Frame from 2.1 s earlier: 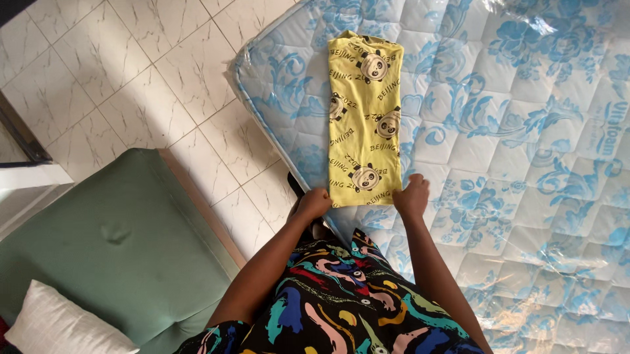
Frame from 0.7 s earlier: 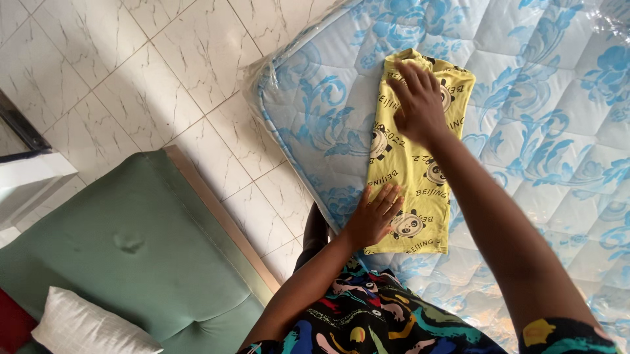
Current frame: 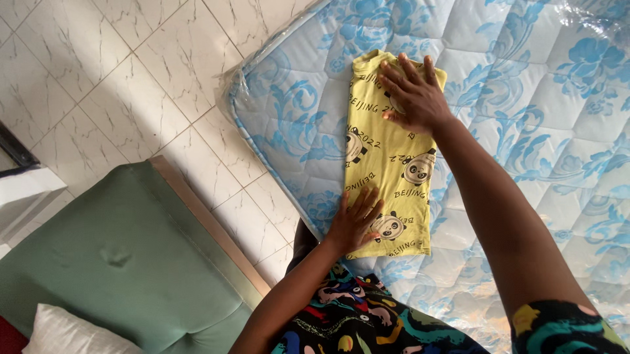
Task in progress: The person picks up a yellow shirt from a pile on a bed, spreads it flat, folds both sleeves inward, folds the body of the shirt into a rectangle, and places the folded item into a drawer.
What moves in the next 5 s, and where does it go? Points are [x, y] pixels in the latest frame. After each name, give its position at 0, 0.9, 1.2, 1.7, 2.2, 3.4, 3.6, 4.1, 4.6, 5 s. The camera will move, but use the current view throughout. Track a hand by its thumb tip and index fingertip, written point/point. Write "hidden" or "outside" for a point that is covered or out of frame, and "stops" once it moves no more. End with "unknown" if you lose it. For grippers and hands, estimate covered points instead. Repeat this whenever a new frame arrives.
yellow panda-print shirt: [391, 157] [391, 157] [391, 157] [391, 157] [388, 154] [390, 171] [392, 178] [394, 171] [392, 148] [391, 145]
left hand: [379, 236]/[381, 201] [372, 143]/[365, 104] [383, 201]/[376, 164] [343, 211]/[323, 179] [355, 240]/[338, 230] [347, 255]/[338, 243] [349, 259]/[349, 253] [353, 233]/[355, 227] [352, 187]/[351, 181] [354, 187]/[348, 173]
right hand: [379, 114]/[379, 72] [386, 158]/[401, 108] [376, 200]/[396, 166] [420, 224]/[439, 203] [412, 240]/[421, 238] [424, 259]/[435, 256] [432, 263]/[437, 260] [442, 251]/[433, 230] [435, 191]/[434, 195] [424, 192]/[430, 185]

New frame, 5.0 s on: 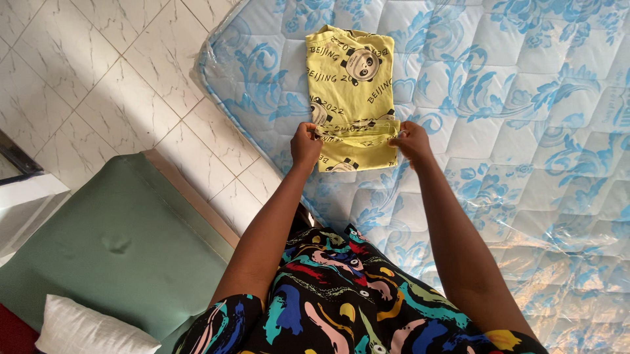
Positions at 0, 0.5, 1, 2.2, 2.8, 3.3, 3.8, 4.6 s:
yellow panda-print shirt: [352, 100] [350, 102] [351, 102] [352, 128] stops
left hand: [321, 141]/[315, 129] [322, 138]/[309, 137] [321, 169]/[315, 161] [323, 195]/[315, 189] [323, 198]/[320, 191] [324, 199]/[319, 193] [323, 198]/[320, 194] [321, 204]/[317, 200]
right hand: [386, 140]/[392, 133] [385, 135]/[397, 144] [386, 166]/[389, 167] [389, 184]/[387, 190] [391, 190]/[391, 191] [392, 189]/[392, 189] [392, 191]/[392, 191] [393, 195]/[395, 195]

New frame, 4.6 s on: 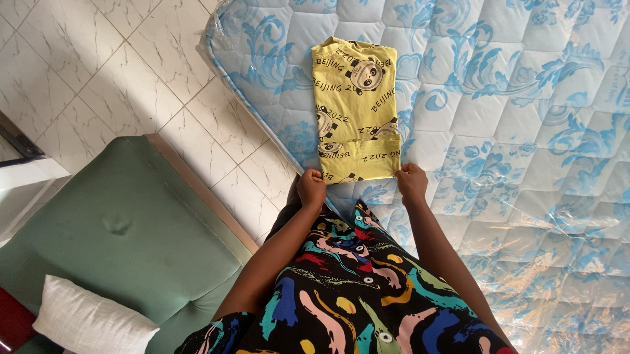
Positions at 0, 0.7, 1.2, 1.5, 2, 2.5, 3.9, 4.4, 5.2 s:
left hand: [324, 181]/[320, 177] [323, 181]/[319, 176] [331, 179]/[320, 177] [329, 178]/[324, 178] [330, 184]/[326, 185] [331, 191]/[332, 177] [329, 117]/[319, 114] [324, 138]/[312, 124] [322, 151]/[310, 137]
right hand: [396, 172]/[398, 172] [398, 171]/[401, 170] [392, 168]/[398, 171] [392, 171]/[399, 171] [398, 177]/[401, 174] [406, 174]/[399, 161] [390, 116]/[394, 110] [395, 131]/[398, 122] [399, 145]/[401, 144]

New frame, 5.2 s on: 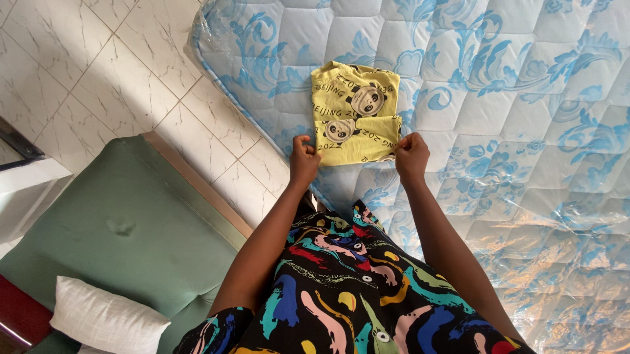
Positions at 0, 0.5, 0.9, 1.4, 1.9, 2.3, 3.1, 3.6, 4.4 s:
yellow panda-print shirt: [355, 114] [358, 122] [359, 122] [356, 121] [357, 123] [357, 123] [357, 123] [356, 134] [362, 121]
left hand: [320, 155]/[308, 140] [327, 175]/[328, 166] [323, 158]/[319, 159] [321, 159]/[317, 160] [323, 164]/[317, 149] [356, 175]/[353, 140] [325, 172]/[327, 164] [323, 179]/[326, 175] [329, 119]/[330, 117]
right hand: [400, 147]/[403, 146] [398, 169]/[403, 158] [394, 163]/[400, 162] [391, 159]/[395, 160] [388, 160]/[402, 143] [362, 158]/[381, 128] [383, 169]/[377, 149] [393, 170]/[383, 159] [401, 129]/[400, 124]

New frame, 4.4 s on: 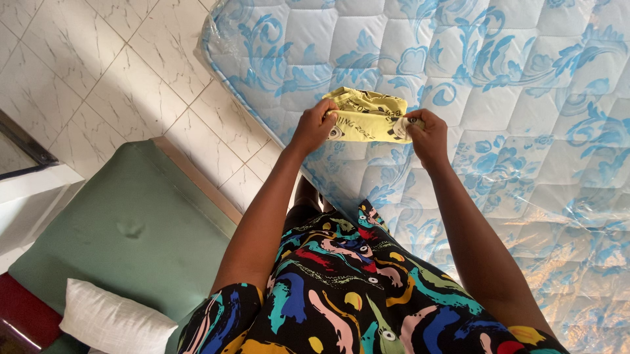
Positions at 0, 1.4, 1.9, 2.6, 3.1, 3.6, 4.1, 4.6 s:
yellow panda-print shirt: [367, 117] [368, 118] [366, 116] [358, 119] [369, 119] [348, 133] [280, 206] [110, 222]
left hand: [335, 114]/[336, 112] [325, 122]/[333, 102] [359, 128]/[362, 97] [334, 119]/[317, 99] [345, 115]/[340, 103] [335, 142]/[336, 128] [270, 212]/[259, 194] [43, 237]/[20, 231]
right hand: [406, 123]/[405, 119] [399, 129]/[419, 107] [361, 121]/[378, 96] [375, 126]/[395, 101] [385, 138]/[408, 113] [378, 165]/[402, 137] [287, 210]/[277, 175] [150, 203]/[144, 193]

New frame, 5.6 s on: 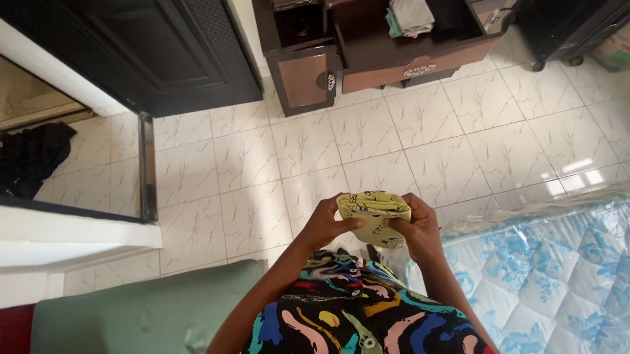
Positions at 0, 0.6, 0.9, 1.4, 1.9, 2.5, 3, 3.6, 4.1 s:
yellow panda-print shirt: [375, 214] [430, 136] [452, 69] [453, 6] outside outside outside [430, 2] [424, 18]
left hand: [361, 225]/[363, 207] [423, 127]/[426, 125] [446, 61]/[449, 61] [445, 2]/outside outside outside outside outside [411, 8]/[410, 15]
right hand: [387, 220]/[390, 208] [438, 143]/[442, 134] [455, 77]/[460, 68] [460, 11]/[461, 6] outside outside outside [440, 4]/[434, 9] [434, 12]/[429, 16]

